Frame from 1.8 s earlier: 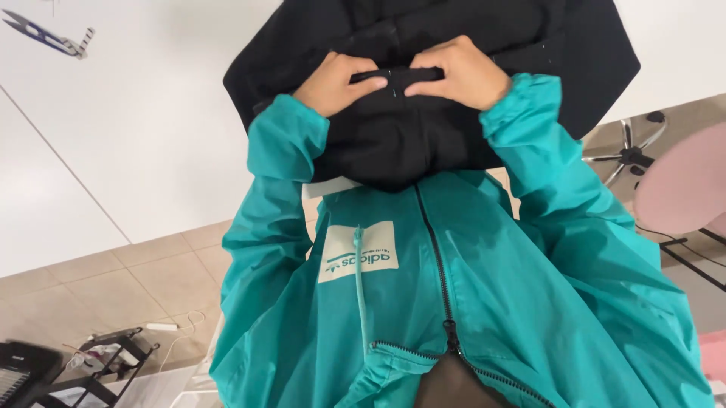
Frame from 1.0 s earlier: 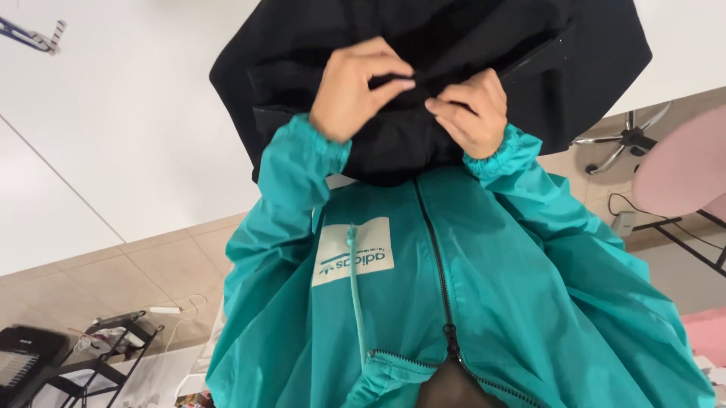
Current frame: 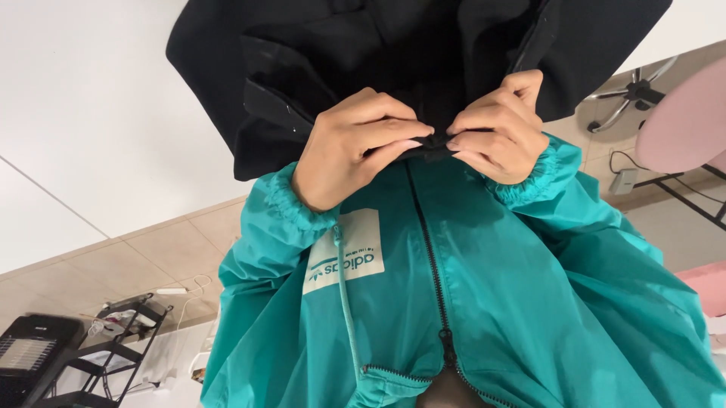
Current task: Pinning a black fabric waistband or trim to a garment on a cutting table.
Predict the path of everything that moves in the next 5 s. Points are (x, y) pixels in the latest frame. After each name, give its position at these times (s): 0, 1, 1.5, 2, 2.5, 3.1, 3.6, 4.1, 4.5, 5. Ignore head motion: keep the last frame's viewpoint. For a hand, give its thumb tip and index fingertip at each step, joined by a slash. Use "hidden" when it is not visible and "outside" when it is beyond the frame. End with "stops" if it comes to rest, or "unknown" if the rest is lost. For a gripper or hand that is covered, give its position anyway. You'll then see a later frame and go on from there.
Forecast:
left hand: (414, 146)/(424, 129) (432, 146)/(421, 121) (430, 133)/(417, 113) (427, 128)/(417, 111) (427, 132)/(417, 113) (427, 139)/(427, 107) (423, 146)/(426, 129) (425, 147)/(439, 128) (428, 143)/(427, 119) (430, 148)/(430, 129)
right hand: (440, 153)/(457, 142) (438, 132)/(454, 115) (441, 125)/(454, 109) (439, 125)/(454, 108) (439, 126)/(455, 110) (443, 136)/(451, 125) (446, 140)/(454, 131) (452, 141)/(457, 133) (449, 142)/(458, 138) (444, 140)/(449, 124)

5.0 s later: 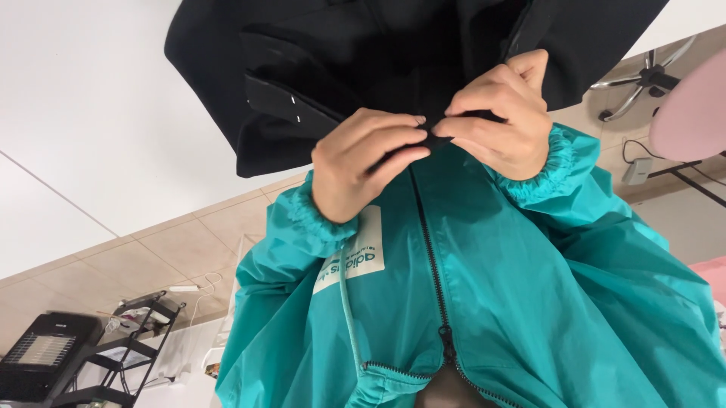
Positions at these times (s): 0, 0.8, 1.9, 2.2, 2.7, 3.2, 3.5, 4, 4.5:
left hand: (421, 148)/(418, 129) (414, 137)/(412, 121) (422, 162)/(421, 146) (424, 160)/(424, 147) (422, 168)/(424, 153) (424, 163)/(433, 146) (440, 181)/(438, 150) (440, 163)/(432, 142) (393, 95)/(384, 84)
right hand: (437, 138)/(440, 123) (437, 144)/(445, 141) (445, 158)/(454, 151) (443, 157)/(456, 146) (443, 157)/(456, 146) (446, 162)/(461, 149) (445, 160)/(460, 148) (442, 157)/(457, 142) (458, 93)/(466, 90)

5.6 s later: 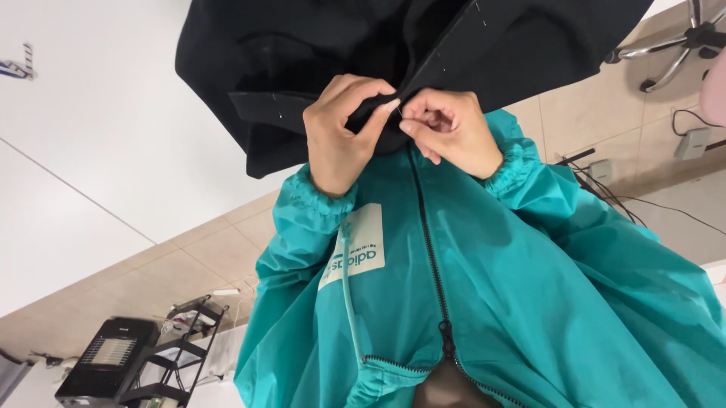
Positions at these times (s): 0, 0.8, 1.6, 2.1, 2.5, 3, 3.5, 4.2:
black garment with pinned waistband: (386, 59) (387, 58) (367, 61) (368, 61) (365, 58) (371, 64) (360, 69) (363, 71)
metal sewing pin: (400, 111) (402, 114) hidden hidden hidden hidden hidden (411, 141)
left hand: (391, 104)/(385, 90) (392, 104)/(388, 93) (394, 116)/(398, 103) (350, 102)/(361, 95) (379, 120)/(373, 92) (391, 122)/(374, 107) (397, 134)/(379, 122) (403, 143)/(381, 134)
right hand: (404, 129)/(408, 129) (405, 115)/(409, 116) (423, 134)/(409, 61) (450, 90)/(439, 55) (469, 77)/(460, 33) (420, 115)/(424, 94) (425, 131)/(416, 102) (429, 149)/(424, 119)

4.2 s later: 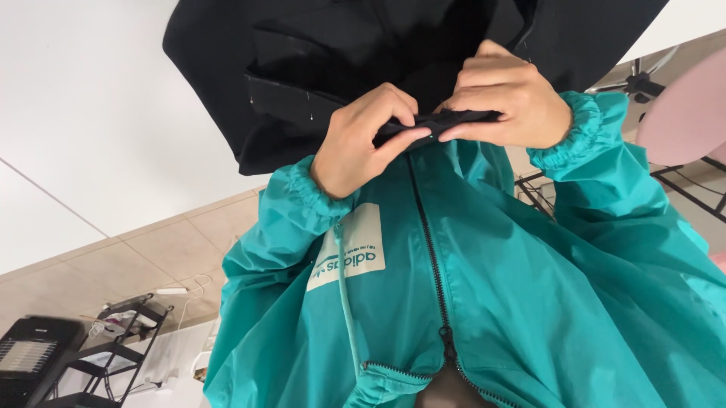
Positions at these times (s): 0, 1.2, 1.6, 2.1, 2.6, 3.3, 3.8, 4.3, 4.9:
black garment with pinned waistband: (391, 59) (410, 56) (412, 58) (407, 60) (405, 60) (411, 79) (425, 114) (411, 69) (393, 71)
metal sewing pin: (431, 136) (425, 115) (425, 112) (422, 116) hidden hidden hidden hidden hidden
left hand: (425, 137)/(405, 124) (409, 95)/(401, 81) (418, 106)/(416, 92) (410, 101)/(407, 88) (412, 112)/(423, 107) (404, 170)/(408, 126) (336, 137)/(334, 106) (323, 120)/(347, 82) (280, 209)/(280, 186)
right hand: (447, 146)/(445, 115) (430, 127)/(438, 133) (427, 125)/(434, 130) (426, 119)/(428, 120) (427, 119)/(429, 120) (491, 218)/(493, 189) (586, 272)/(589, 255) (452, 221)/(454, 192) (444, 116)/(444, 80)

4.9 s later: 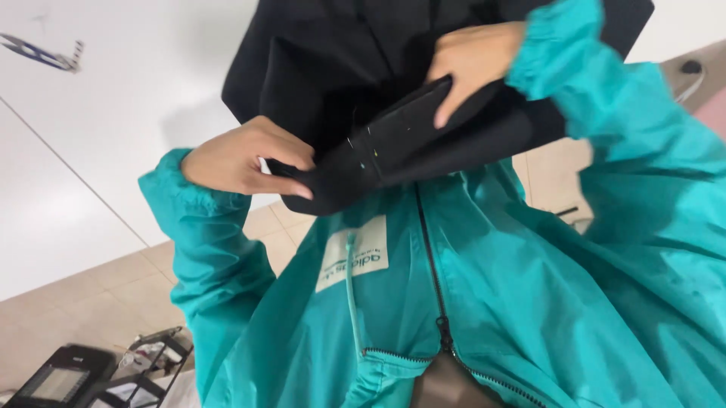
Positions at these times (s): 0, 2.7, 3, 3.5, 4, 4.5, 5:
black garment with pinned waistband: (403, 91) (409, 13) (418, 10) (407, 10) outside (363, 20) (366, 1)
left hand: (305, 208)/(306, 188) (199, 129)/(196, 109) (283, 129)/(281, 89) (284, 109)/(295, 87) (289, 100)/(296, 77) (323, 85)/(318, 69) (319, 85)/(323, 75)
right hand: (450, 130)/(448, 100) outside (617, 29)/(599, 7) (285, 61)/(279, 47) (272, 70)/(279, 56) (279, 65)/(274, 50) (270, 79)/(239, 46)

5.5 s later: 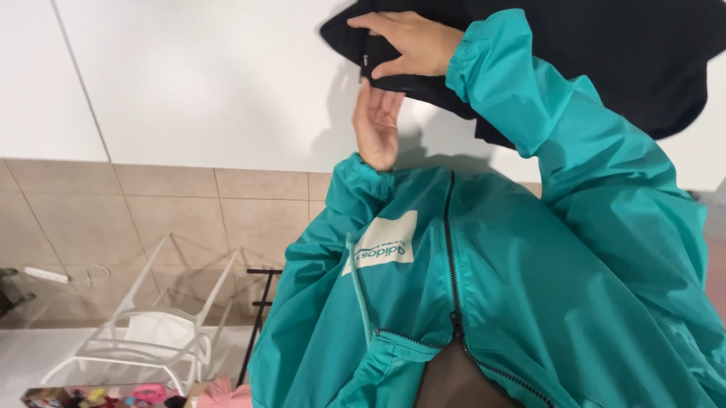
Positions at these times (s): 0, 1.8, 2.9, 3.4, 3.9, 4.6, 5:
black garment with pinned waistband: (556, 48) (497, 76) (536, 91) (530, 92) (501, 91) (478, 78) (471, 75)
left hand: (364, 85)/(377, 75) (362, 87)/(377, 76) (353, 87)/(374, 61) (348, 88)/(368, 64) (355, 92)/(372, 81) (458, 107)/(464, 118) (483, 116)/(485, 110)
right hand: (383, 73)/(362, 13) (645, 129)/(622, 135) (666, 162)/(653, 151) (675, 156)/(664, 149) (621, 146)/(600, 149) (495, 88)/(500, 70) (489, 79)/(493, 66)

